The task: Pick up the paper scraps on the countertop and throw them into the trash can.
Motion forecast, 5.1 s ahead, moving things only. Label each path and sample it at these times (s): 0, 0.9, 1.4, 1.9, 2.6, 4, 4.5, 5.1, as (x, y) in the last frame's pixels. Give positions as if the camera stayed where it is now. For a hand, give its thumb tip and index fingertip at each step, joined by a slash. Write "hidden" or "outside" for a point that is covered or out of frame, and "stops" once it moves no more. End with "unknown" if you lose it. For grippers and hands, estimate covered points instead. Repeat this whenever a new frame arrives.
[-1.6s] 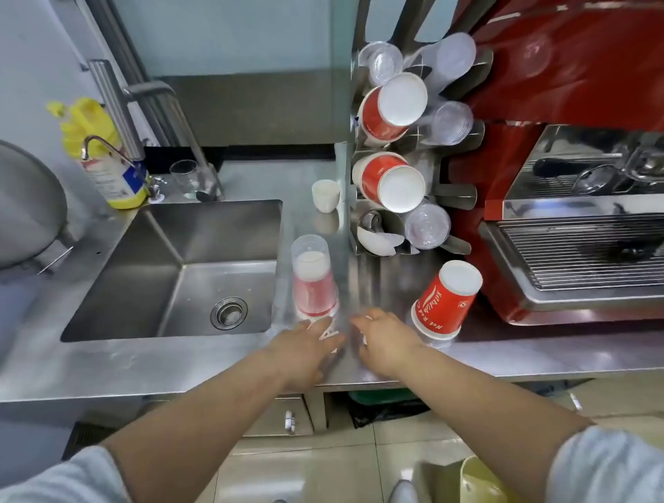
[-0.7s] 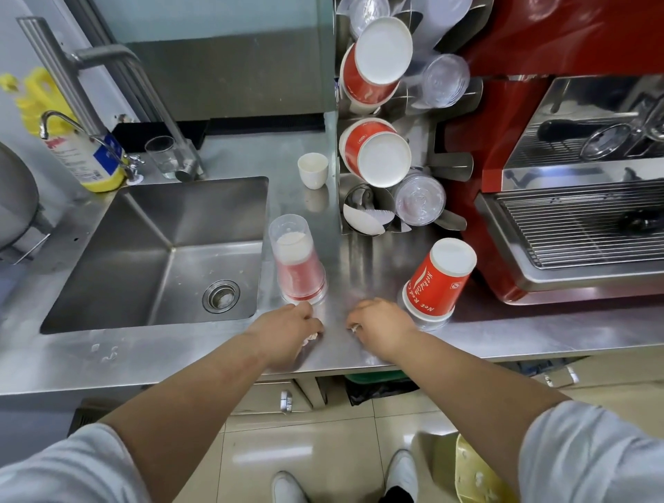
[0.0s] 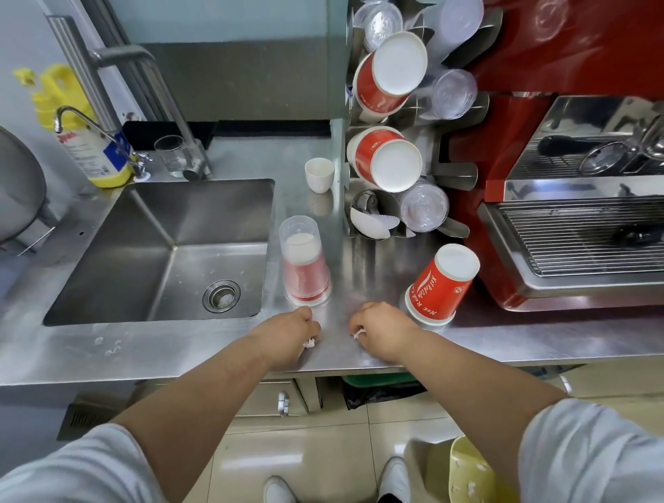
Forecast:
white paper scraps: (309, 342) (274, 288) (259, 257) (319, 289) (586, 458) (480, 496) (472, 486) (474, 486)
white paper scraps: (359, 333) (347, 277) (323, 262) (398, 327) outside outside (496, 502) (484, 493)
left hand: (309, 346)/(313, 341) (264, 286)/(291, 285) (253, 256)/(277, 258) (306, 285)/(336, 296) (569, 449)/(598, 468) (477, 496)/(485, 501) (468, 481)/(474, 484) (472, 473)/(473, 469)
right hand: (362, 334)/(351, 335) (346, 276)/(338, 275) (323, 260)/(317, 259) (401, 326)/(390, 320) outside outside outside/(495, 498) (498, 498)/(494, 494)

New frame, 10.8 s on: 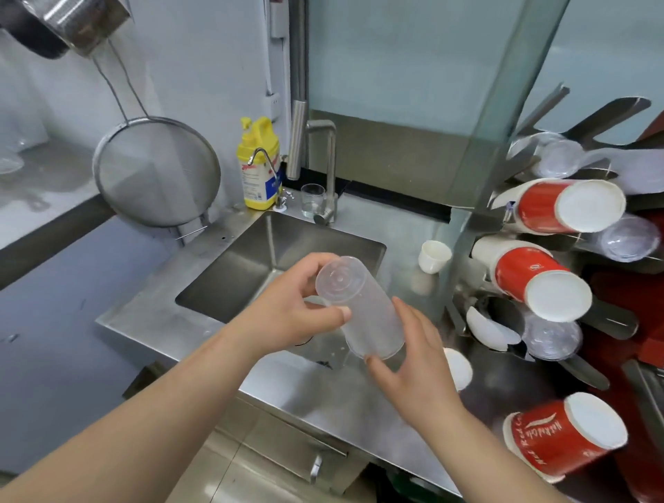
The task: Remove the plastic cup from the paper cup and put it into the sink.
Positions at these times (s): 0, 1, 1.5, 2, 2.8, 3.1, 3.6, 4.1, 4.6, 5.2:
tall frosted plastic cup: (359, 308) (249, 343) (249, 347) (246, 350) (252, 351) stops
clear plastic cup: hidden (431, 390) (431, 390) (431, 390) (431, 390) (431, 390) (436, 387) (446, 360) (396, 338) (320, 386)
left hand: (347, 312)/(350, 270) (243, 340)/(250, 308) (249, 348)/(251, 300) (247, 345)/(253, 293) (386, 351)/(396, 328) (421, 393)/(416, 347) (418, 407)/(431, 376) (432, 381)/(425, 346) (385, 374)/(382, 337) (311, 414)/(300, 364)
right hand: (368, 355)/(391, 300) (257, 362)/(264, 323) (260, 363)/(262, 334) (269, 353)/(276, 347) (422, 348)/(428, 333) (427, 377)/(431, 336) (438, 383)/(450, 337) (453, 357)/(449, 310) (386, 342)/(387, 285) (311, 393)/(297, 341)

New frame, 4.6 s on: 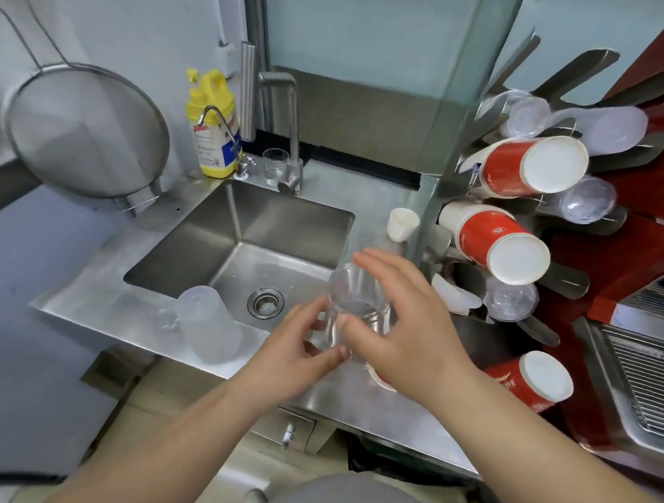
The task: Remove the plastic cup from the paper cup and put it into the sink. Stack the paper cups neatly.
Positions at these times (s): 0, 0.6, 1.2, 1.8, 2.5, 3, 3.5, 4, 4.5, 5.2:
clear plastic cup: (358, 309) (282, 360) (289, 353) (294, 357) (295, 366) stops
red paper cup: (529, 382) (529, 382) (529, 382) (529, 382) (529, 382) (529, 382) (529, 382) (511, 391) stops
left hand: (346, 346)/(344, 309) (274, 389)/(262, 339) (268, 375)/(272, 331) (280, 366)/(278, 323) (323, 329)/(339, 305) (403, 345)/(416, 327) (519, 374)/(540, 340) (536, 395)/(548, 370) (536, 389)/(549, 364) (539, 391)/(552, 363)
right hand: (343, 315)/(346, 254) (270, 369)/(254, 318) (278, 357)/(274, 308) (284, 366)/(281, 316) (356, 313)/(345, 289) (457, 345)/(447, 325) (557, 384)/(549, 332) (536, 404)/(543, 360) (505, 420)/(534, 363) (479, 434)/(534, 379)

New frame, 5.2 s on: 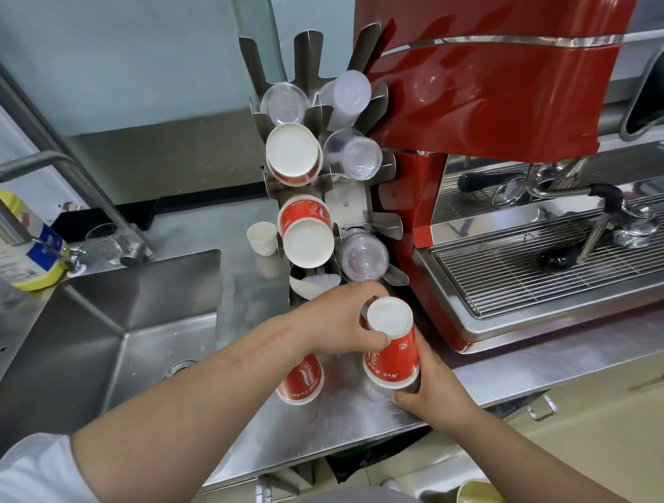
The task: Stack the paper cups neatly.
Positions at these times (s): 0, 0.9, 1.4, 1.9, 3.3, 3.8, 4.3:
red paper cup: (391, 342) (381, 330) (324, 323) (264, 323) (276, 365) (275, 366) (279, 372)
left hand: (388, 339)/(391, 308) (359, 342)/(369, 289) (280, 347)/(282, 283) (233, 338)/(234, 285) (268, 370)/(269, 333) (267, 374)/(271, 342) (277, 358)/(274, 331)
right hand: (383, 396)/(404, 320) (397, 379)/(418, 309) (365, 368)/(362, 290) (283, 360)/(283, 296) (293, 364)/(294, 347) (291, 365)/(300, 351) (305, 352)/(309, 339)

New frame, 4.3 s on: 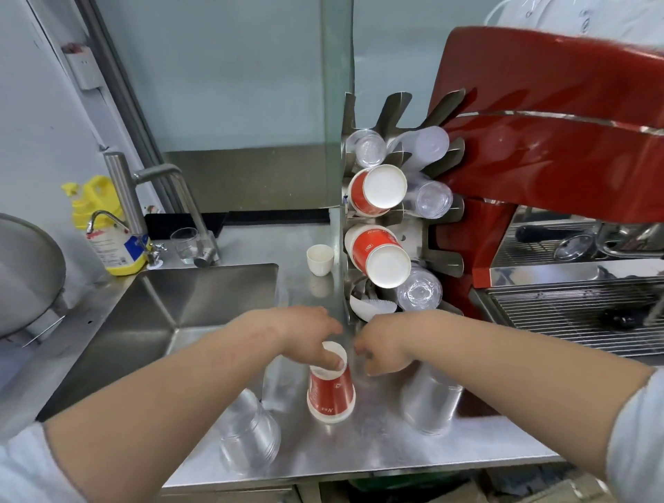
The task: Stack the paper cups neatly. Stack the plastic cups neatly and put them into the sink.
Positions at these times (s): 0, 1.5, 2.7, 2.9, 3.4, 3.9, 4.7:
clear plastic cup: (432, 394) (471, 377) (476, 348) (478, 346) (443, 351) (270, 384) (129, 444)
left hand: (340, 366)/(335, 343) (447, 376)/(453, 335) (453, 363)/(461, 312) (452, 362)/(464, 310) (409, 371)/(430, 308) (285, 383)/(298, 313) (198, 414)/(207, 345)
right hand: (364, 367)/(365, 356) (449, 433)/(455, 360) (447, 408)/(469, 340) (448, 403)/(473, 336) (432, 413)/(451, 333) (331, 427)/(342, 341) (232, 461)/(251, 376)

